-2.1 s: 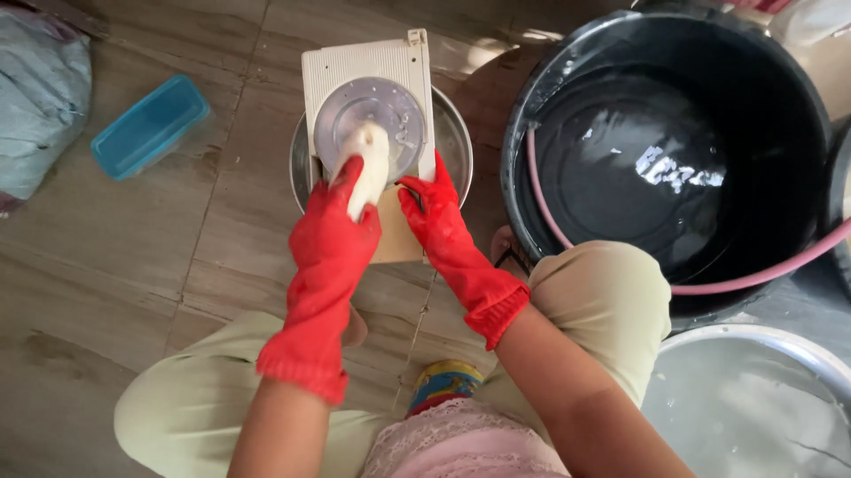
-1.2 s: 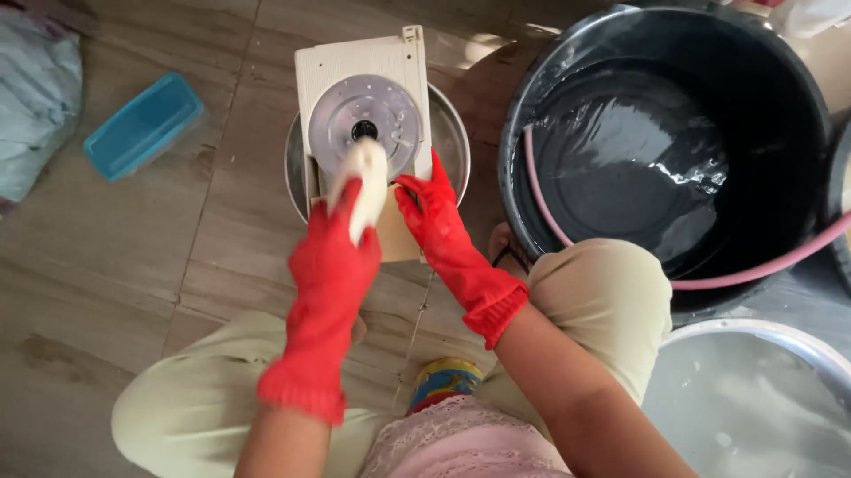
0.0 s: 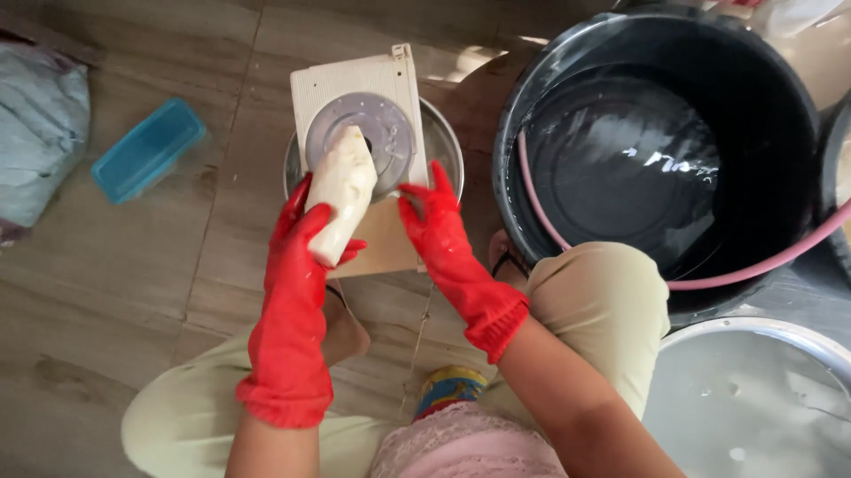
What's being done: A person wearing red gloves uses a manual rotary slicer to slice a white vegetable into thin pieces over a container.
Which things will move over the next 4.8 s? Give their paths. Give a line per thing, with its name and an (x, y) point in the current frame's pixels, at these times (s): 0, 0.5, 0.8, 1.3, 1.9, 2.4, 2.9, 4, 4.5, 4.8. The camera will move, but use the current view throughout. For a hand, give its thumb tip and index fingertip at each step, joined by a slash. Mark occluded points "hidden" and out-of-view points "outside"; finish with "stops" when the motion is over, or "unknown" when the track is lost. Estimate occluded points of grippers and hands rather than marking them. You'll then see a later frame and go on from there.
peeled white root vegetable: (342, 194) (383, 242) (364, 250) (363, 270) (371, 260) (373, 249) (371, 236) (367, 198) (368, 194) (370, 250)
left hand: (327, 207)/(313, 178) (388, 288)/(356, 232) (377, 284)/(333, 236) (385, 304)/(359, 258) (390, 298)/(368, 254) (393, 290)/(368, 247) (392, 273)/(366, 231) (389, 242)/(362, 199) (389, 238)/(364, 193) (391, 289)/(366, 245)
right hand: (399, 202)/(396, 188) (407, 183)/(399, 169) (398, 189)/(393, 177) (402, 211)/(406, 188) (401, 207)/(395, 188) stops

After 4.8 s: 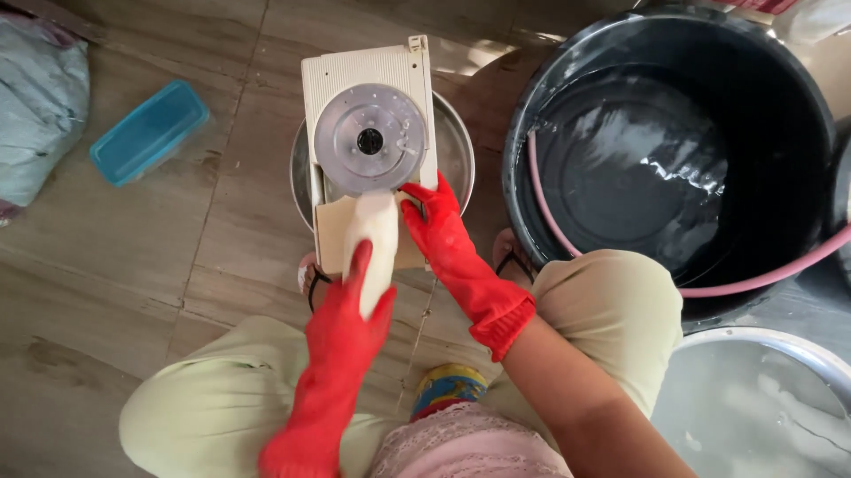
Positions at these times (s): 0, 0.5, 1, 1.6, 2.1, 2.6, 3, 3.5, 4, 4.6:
peeled white root vegetable: (374, 250) (372, 248) (374, 248) (378, 203) (378, 204) (371, 259) (371, 257) (371, 242) (370, 239) (373, 264)
left hand: (395, 290)/(370, 244) (394, 284)/(367, 238) (396, 281)/(367, 233) (399, 242)/(370, 196) (401, 244)/(373, 198) (391, 290)/(361, 236) (393, 291)/(364, 243) (389, 279)/(362, 231) (389, 276)/(361, 225) (389, 296)/(361, 247)

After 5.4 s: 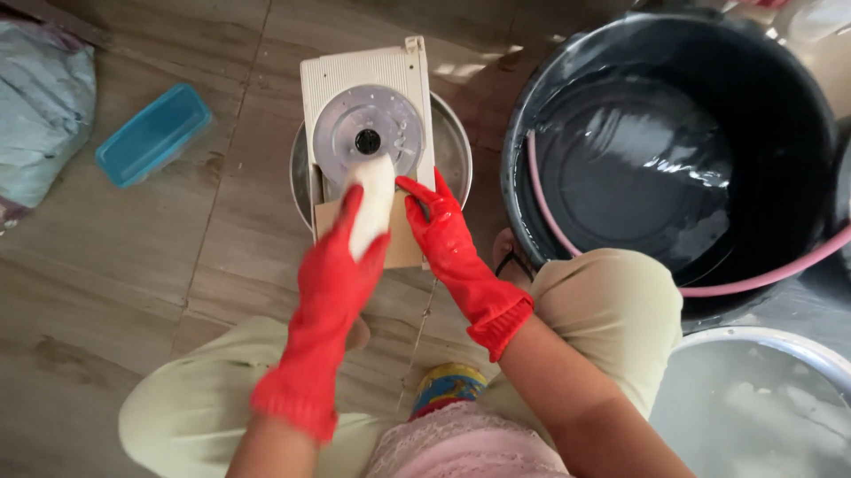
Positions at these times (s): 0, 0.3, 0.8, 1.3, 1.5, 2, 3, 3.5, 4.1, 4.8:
peeled white root vegetable: (371, 203) (371, 220) (367, 218) (371, 217) (368, 201) (351, 186) (349, 256) (355, 258) (365, 250) (360, 219)
left hand: (386, 242)/(358, 193) (390, 251)/(359, 204) (386, 252)/(354, 205) (389, 251)/(359, 205) (385, 239)/(354, 191) (348, 197)/(328, 169) (323, 283)/(309, 247) (364, 283)/(329, 248) (371, 277)/(356, 240) (361, 252)/(346, 215)
right hand: (406, 204)/(395, 179) (405, 204)/(394, 177) (408, 205)/(396, 179) (406, 206)/(395, 179) (408, 206)/(395, 180) (412, 213)/(401, 186) (390, 203)/(387, 196) (402, 219)/(392, 206) (412, 209)/(411, 191) (409, 207)/(397, 190)

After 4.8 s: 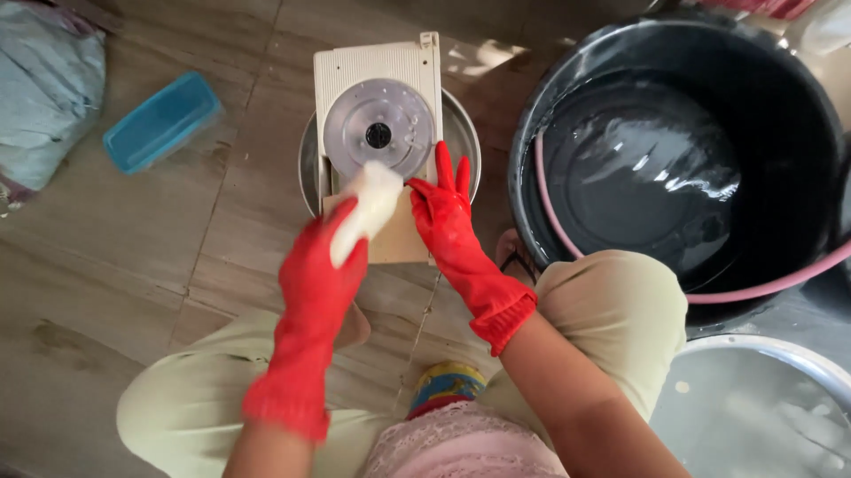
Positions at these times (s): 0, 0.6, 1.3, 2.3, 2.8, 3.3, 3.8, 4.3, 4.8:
peeled white root vegetable: (366, 210) (358, 247) (360, 179) (358, 182) (358, 176) stops
left hand: (365, 243)/(352, 205) (361, 275)/(347, 235) (360, 218)/(343, 178) (357, 217)/(340, 174) (358, 216)/(339, 173) (360, 214)/(343, 170) (362, 215)/(343, 172) (357, 209)/(340, 168) (361, 207)/(342, 164)

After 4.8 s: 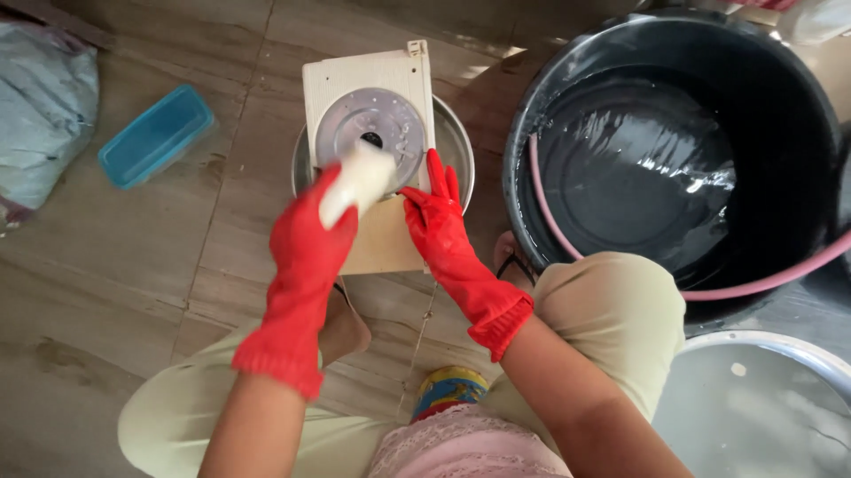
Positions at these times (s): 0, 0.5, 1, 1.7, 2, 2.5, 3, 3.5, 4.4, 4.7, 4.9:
peeled white root vegetable: (356, 182) (356, 230) (341, 222) (329, 221) (329, 218) (331, 222) (331, 233) (333, 231) (334, 213) (333, 177) (332, 205)
left hand: (355, 212)/(335, 170) (331, 231)/(341, 232) (333, 217)/(292, 202) (334, 203)/(293, 208) (331, 201)/(290, 208) (339, 205)/(291, 208) (338, 209)/(290, 213) (340, 206)/(290, 209) (346, 191)/(303, 193) (345, 160)/(302, 165) (348, 187)/(299, 189)
right hand: (408, 203)/(397, 189) (386, 206)/(392, 159) (395, 214)/(392, 194) (413, 202)/(414, 184) (412, 196)/(409, 182) (412, 204)/(408, 190) stops

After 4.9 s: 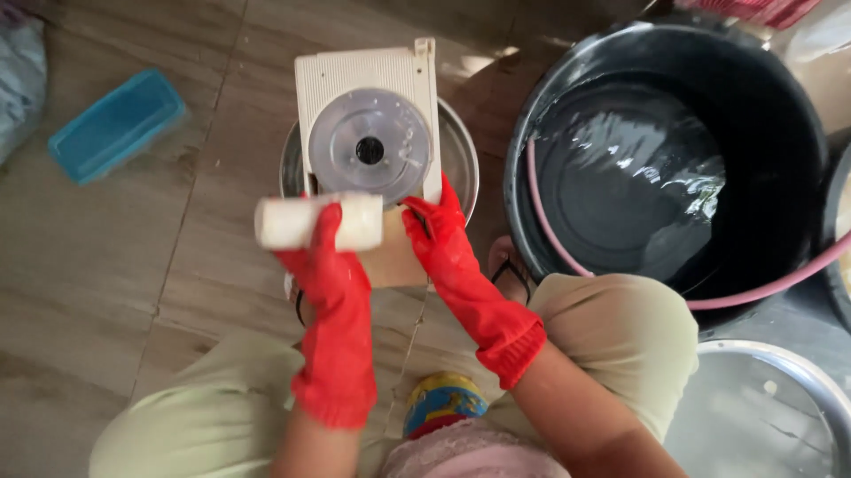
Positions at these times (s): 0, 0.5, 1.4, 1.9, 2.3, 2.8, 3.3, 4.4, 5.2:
peeled white root vegetable: (319, 222) (319, 217) (320, 173) (315, 176) (323, 223) (325, 231) (327, 235) (327, 222) (318, 197)
left hand: (338, 204)/(282, 204) (340, 197)/(283, 195) (338, 157)/(278, 160) (333, 166)/(277, 171) (345, 204)/(284, 207) (345, 210)/(282, 213) (349, 216)/(282, 216) (347, 205)/(287, 207) (340, 173)/(273, 179)

